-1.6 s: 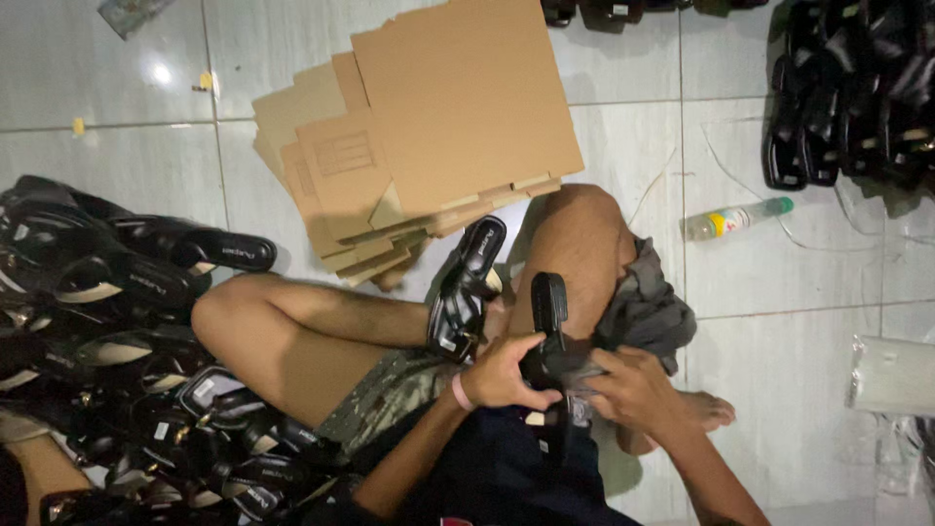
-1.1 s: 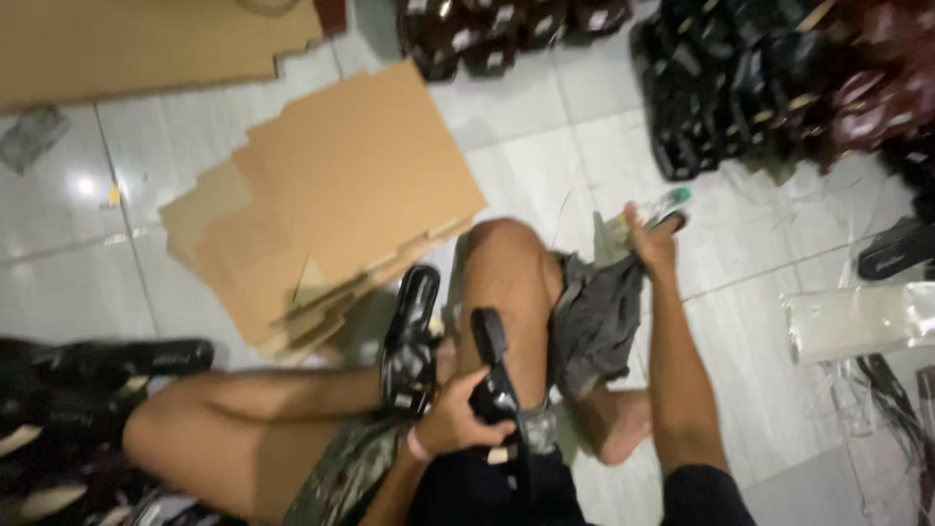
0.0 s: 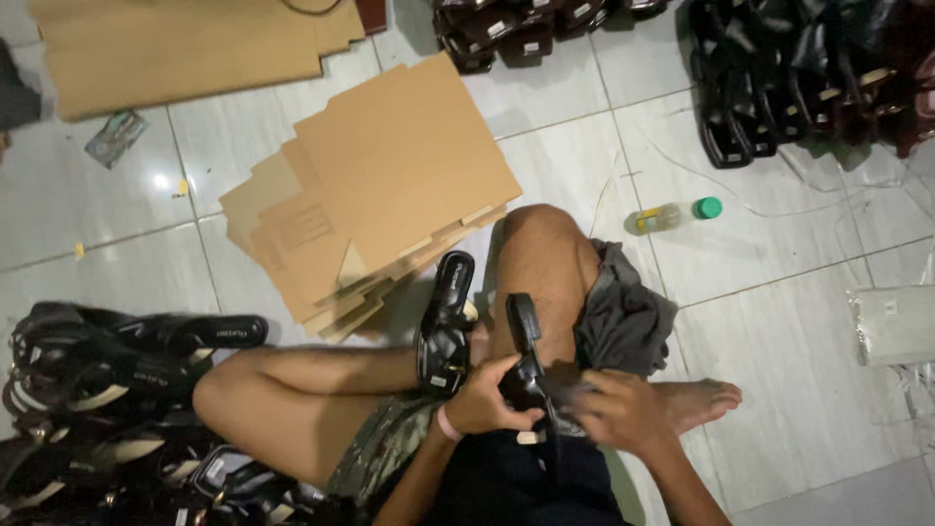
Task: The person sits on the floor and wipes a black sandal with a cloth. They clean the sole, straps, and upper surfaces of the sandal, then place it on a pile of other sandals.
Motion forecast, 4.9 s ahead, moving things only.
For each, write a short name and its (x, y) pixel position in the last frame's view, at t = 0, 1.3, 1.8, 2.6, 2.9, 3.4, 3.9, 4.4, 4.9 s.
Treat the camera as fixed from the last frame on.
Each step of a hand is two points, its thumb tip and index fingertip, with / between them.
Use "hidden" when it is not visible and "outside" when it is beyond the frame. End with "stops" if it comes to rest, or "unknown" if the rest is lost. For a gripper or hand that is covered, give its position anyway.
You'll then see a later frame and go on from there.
gray cloth: (621, 327) (598, 324) (597, 316) (600, 319) (598, 317) (601, 318) (608, 318) (601, 323) (599, 323)
left hand: (539, 418)/(538, 377) (526, 428)/(532, 393) (525, 426)/(533, 391) (522, 429)/(528, 399) stops
right hand: (584, 411)/(578, 402) (583, 413)/(571, 402) (580, 405)/(572, 397) (578, 409)/(568, 399) (575, 412)/(561, 403) (570, 407)/(565, 403) (570, 423)/(571, 412) stops

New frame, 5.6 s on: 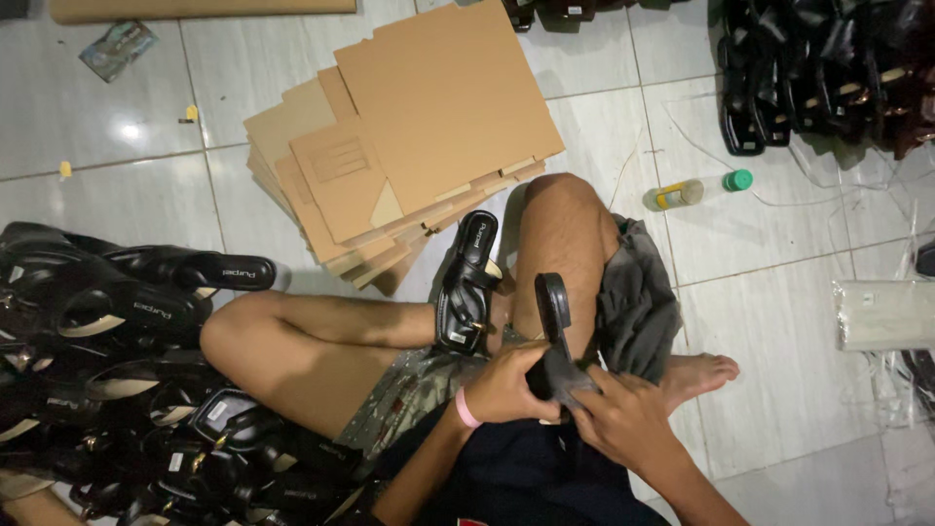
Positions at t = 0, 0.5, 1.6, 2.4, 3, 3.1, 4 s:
right hand: (578, 412)/(579, 397) (578, 424)/(575, 406) (565, 413)/(565, 398) (570, 421)/(566, 407) (584, 431)/(584, 413) (576, 423)/(580, 410) (582, 417)/(582, 410)

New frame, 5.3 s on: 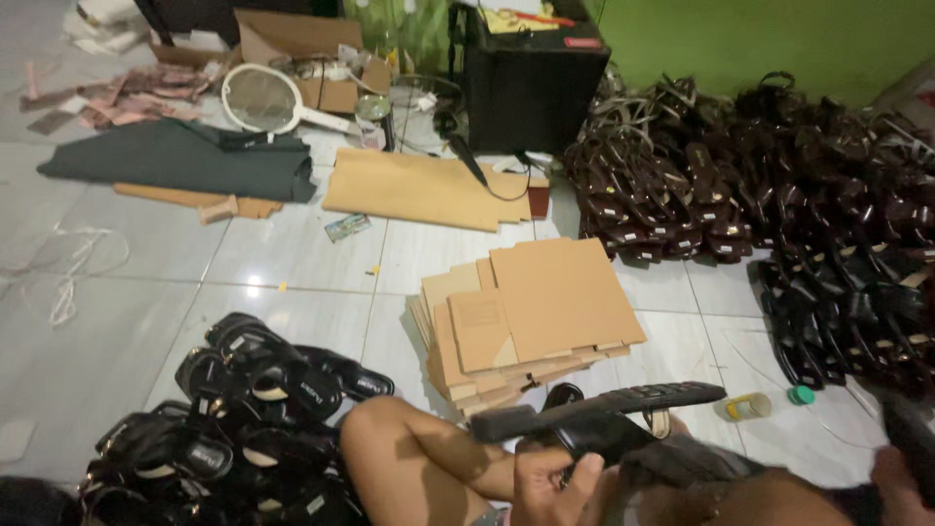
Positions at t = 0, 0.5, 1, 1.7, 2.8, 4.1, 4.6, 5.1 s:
black sandal: (596, 419) (573, 405) (571, 409) (587, 381) (595, 401) stops
gray cloth: (716, 468) (713, 412) (688, 480) (685, 508) (676, 475) (629, 452) stops
clear bottle with green cap and yellow label: (767, 402) (767, 402) (767, 402) (794, 445) (713, 380) (704, 360) stops
left hand: (610, 458)/(589, 444) (607, 455)/(599, 439) (571, 406)/(564, 431) (580, 391)/(579, 391) (605, 420)/(598, 415) (600, 438)/(588, 421) (602, 437)/(590, 422) (602, 429)/(597, 411)
right hand: (833, 426)/(834, 425) (797, 458)/(781, 441) (787, 452)/(793, 465) (814, 478)/(837, 480) (740, 394)/(750, 394) (644, 460)/(647, 455) (645, 471)/(645, 462) (629, 488)/(631, 472)

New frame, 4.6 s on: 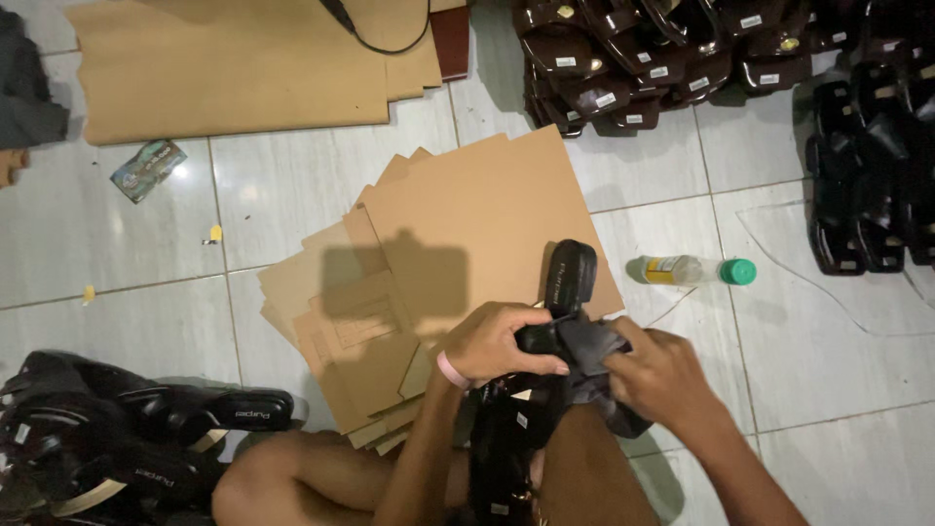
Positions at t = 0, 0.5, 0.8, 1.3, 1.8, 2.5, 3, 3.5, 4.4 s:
right hand: (616, 373)/(615, 366) (598, 391)/(599, 378) (596, 394)/(597, 382) (603, 380)/(611, 374) (606, 373)/(616, 376) (613, 373)/(620, 369) (608, 395)/(619, 390) (597, 389)/(605, 383) (597, 391)/(597, 375)

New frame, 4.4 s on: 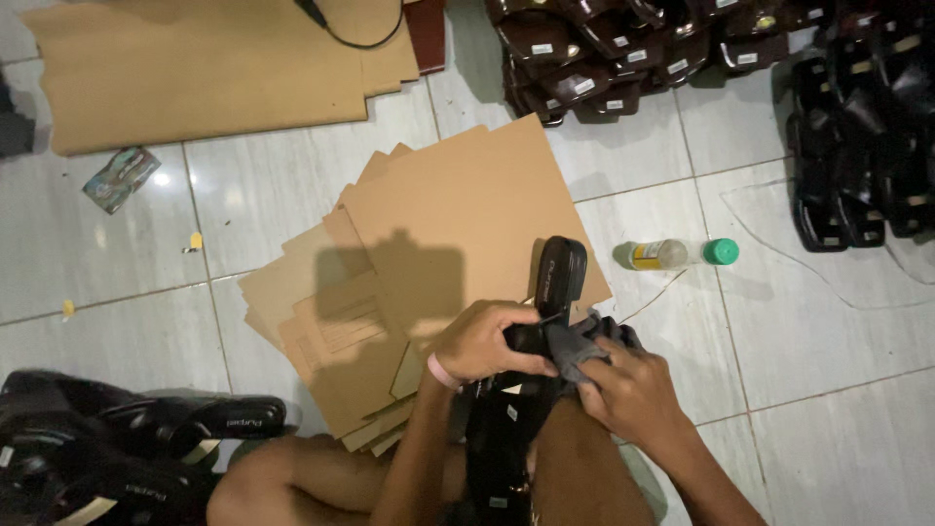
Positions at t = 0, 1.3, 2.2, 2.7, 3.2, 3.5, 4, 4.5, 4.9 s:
left hand: (552, 373)/(546, 340) (552, 373)/(535, 346) (546, 373)/(543, 341) (543, 379)/(546, 338) (534, 358)/(553, 331) stops
right hand: (591, 386)/(591, 369) (598, 380)/(601, 374) (586, 379)/(589, 372) (587, 384)/(593, 378) (607, 368)/(614, 361) (599, 372)/(609, 377) (603, 378)/(615, 380) (605, 377)/(619, 379) (593, 388)/(611, 389)

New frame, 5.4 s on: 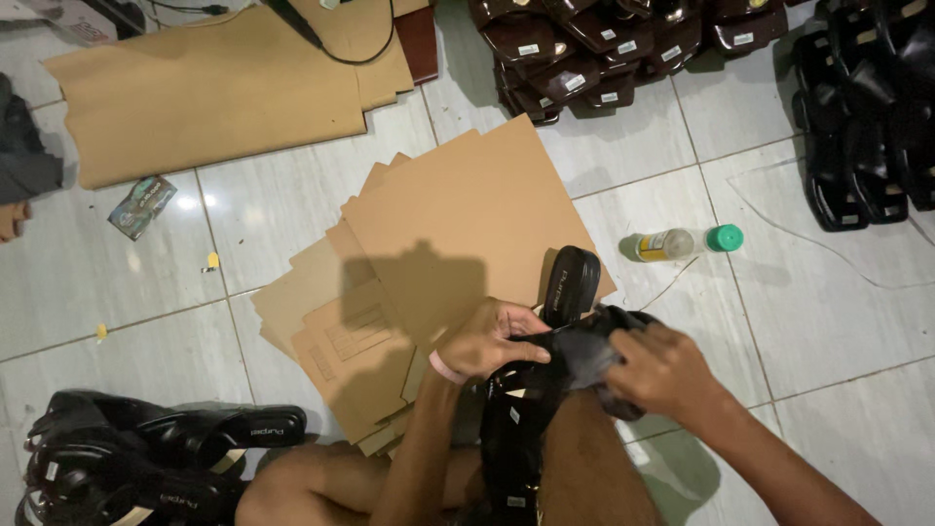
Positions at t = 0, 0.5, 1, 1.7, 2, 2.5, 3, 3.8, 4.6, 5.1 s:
gray cloth: (596, 352) (599, 353) (596, 353) (591, 357) (594, 356) (594, 354) (595, 354) (625, 349) (658, 343) (655, 333)
right hand: (608, 381)/(624, 378) (616, 377)/(635, 377) (616, 377)/(623, 369) (614, 382)/(624, 380) (614, 383)/(626, 378) (610, 374)/(624, 374) (610, 375)/(621, 369) (670, 343)/(682, 349) (751, 282)/(756, 299) (693, 256)/(730, 242)

